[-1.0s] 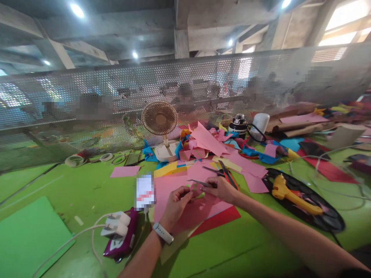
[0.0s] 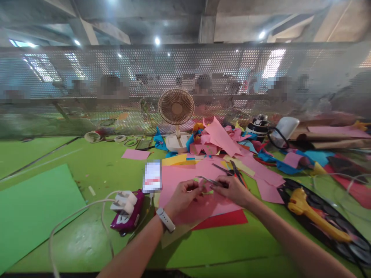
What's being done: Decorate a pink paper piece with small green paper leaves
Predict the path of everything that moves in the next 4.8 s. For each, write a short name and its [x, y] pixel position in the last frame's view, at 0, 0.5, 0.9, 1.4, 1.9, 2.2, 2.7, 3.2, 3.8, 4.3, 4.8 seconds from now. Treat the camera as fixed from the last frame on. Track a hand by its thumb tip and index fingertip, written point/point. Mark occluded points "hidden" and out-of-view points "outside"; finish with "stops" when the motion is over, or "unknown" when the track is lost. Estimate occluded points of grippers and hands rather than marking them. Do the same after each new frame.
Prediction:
small pink paper piece: [203, 185] [177, 163] [180, 163] [180, 163] [181, 166] [181, 166] [182, 166] [182, 165] [179, 168] [182, 169] [184, 169]
metal tweezers: [211, 181] [221, 169] [216, 178] [216, 178] [216, 178] [216, 178] [216, 178] [226, 169] [214, 178] [211, 184] [215, 183]
orange utility knife: [241, 179] [241, 179] [241, 179] [247, 187] [249, 186] [251, 185] [254, 184] stops
left hand: [204, 189]/[206, 190] [180, 170]/[179, 168] [183, 172]/[182, 169] [184, 171]/[182, 169] [184, 174]/[184, 173] [185, 174]/[185, 173] [185, 173]/[185, 172] [184, 173]/[185, 173] [183, 173]/[183, 173] [185, 174]/[185, 174] [186, 175]/[187, 176]
right hand: [211, 187]/[217, 193] [222, 177]/[219, 175] [236, 167]/[236, 168] [242, 180]/[241, 172] [235, 179]/[234, 175] [235, 178]/[237, 175] [223, 182]/[224, 183] [228, 167]/[225, 167] [219, 179]/[222, 185] [217, 188]/[213, 184] [219, 182]/[219, 188]

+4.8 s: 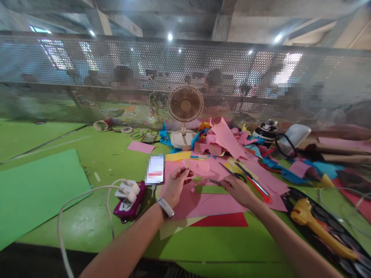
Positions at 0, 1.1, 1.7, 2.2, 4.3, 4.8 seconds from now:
metal tweezers: [217, 181] [213, 180] [213, 182] [212, 179] [206, 188] [206, 188]
yellow hot glue gun: [317, 227] [317, 227] [317, 227] [317, 227] [308, 217] [285, 189]
right hand: [222, 181]/[221, 187] [219, 180]/[218, 185] [220, 182]/[219, 187] [220, 181]/[217, 183] [316, 234]/[310, 219] [287, 201]/[284, 192]

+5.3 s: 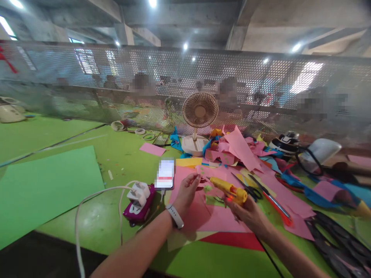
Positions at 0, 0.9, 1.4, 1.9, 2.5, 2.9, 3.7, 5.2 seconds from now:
metal tweezers: [221, 200] [221, 200] [221, 200] [221, 200] [221, 200] [221, 200] [221, 200] [238, 198]
yellow hot glue gun: [231, 191] [231, 192] [231, 191] [232, 191] [232, 192] [231, 192] [332, 237] [356, 266]
right hand: [225, 199]/[223, 195] [224, 200]/[226, 204] [224, 200]/[226, 202] [224, 200]/[224, 199] [224, 201]/[222, 198] [224, 201]/[222, 200] [328, 247]/[334, 237] [238, 197]/[232, 200]

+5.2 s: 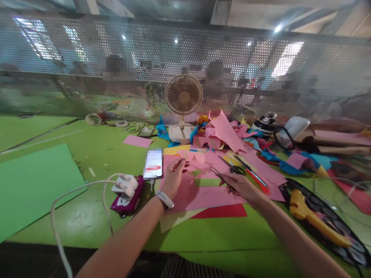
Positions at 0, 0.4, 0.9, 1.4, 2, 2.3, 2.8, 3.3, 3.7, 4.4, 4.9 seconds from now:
small pink paper piece: [184, 156] [185, 156] [185, 157] [197, 164] [192, 161] stops
metal tweezers: [222, 178] [220, 176] [218, 174] [215, 174] [211, 181] [210, 183] [210, 184] [210, 185] [210, 184] [210, 185] [214, 182]
left hand: [187, 161]/[188, 161] [188, 161]/[190, 162] [188, 162]/[190, 162] [200, 170]/[203, 171] [195, 166]/[197, 167] stops
right hand: [223, 177]/[219, 181] [223, 178]/[217, 177] [224, 179]/[217, 176] [227, 182]/[217, 174] [225, 186]/[215, 181] [223, 188]/[214, 184] [225, 188]/[214, 186] [223, 189]/[215, 186] [222, 188]/[214, 185] [222, 190]/[213, 188] [223, 186]/[215, 184]

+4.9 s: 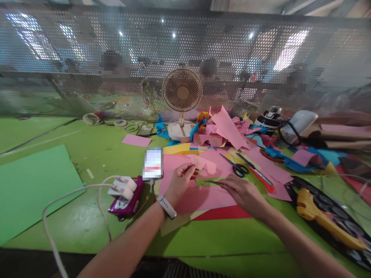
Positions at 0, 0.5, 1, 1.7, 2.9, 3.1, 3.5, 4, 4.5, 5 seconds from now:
small pink paper piece: [195, 161] [201, 166] [199, 164] [200, 165] [203, 168] [202, 168] [204, 168] stops
metal tweezers: [216, 182] [215, 180] [213, 185] [212, 186] [216, 172] stops
left hand: [198, 167]/[199, 168] [202, 171]/[204, 172] [201, 170]/[203, 170] [201, 170]/[203, 171] [202, 170]/[204, 173] [200, 169]/[202, 174] [201, 170]/[204, 175] stops
right hand: [226, 186]/[217, 184] [227, 185]/[219, 183] [225, 189]/[216, 187] [226, 189]/[215, 188] [226, 173]/[220, 175] [223, 170]/[218, 172] [224, 171]/[218, 174] [225, 172]/[217, 173] [227, 174]/[217, 174] [228, 173]/[218, 174]

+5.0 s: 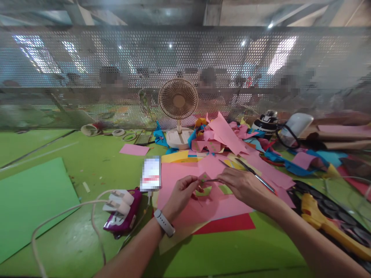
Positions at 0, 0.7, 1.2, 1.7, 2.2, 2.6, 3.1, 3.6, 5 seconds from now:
left hand: [201, 180]/[205, 185] [204, 185]/[204, 184] [204, 185]/[204, 180] [207, 187]/[206, 180] [205, 189]/[202, 177] [206, 190]/[203, 178] [207, 188]/[206, 179] [206, 189]/[203, 176] [203, 183]/[205, 183]
right hand: [228, 182]/[217, 183] [226, 183]/[215, 182] [213, 181]/[215, 179] [212, 184]/[214, 186] [212, 184]/[215, 186] [213, 185]/[214, 187] [212, 186]/[213, 187] [212, 186]/[214, 187] [216, 181]/[215, 181]

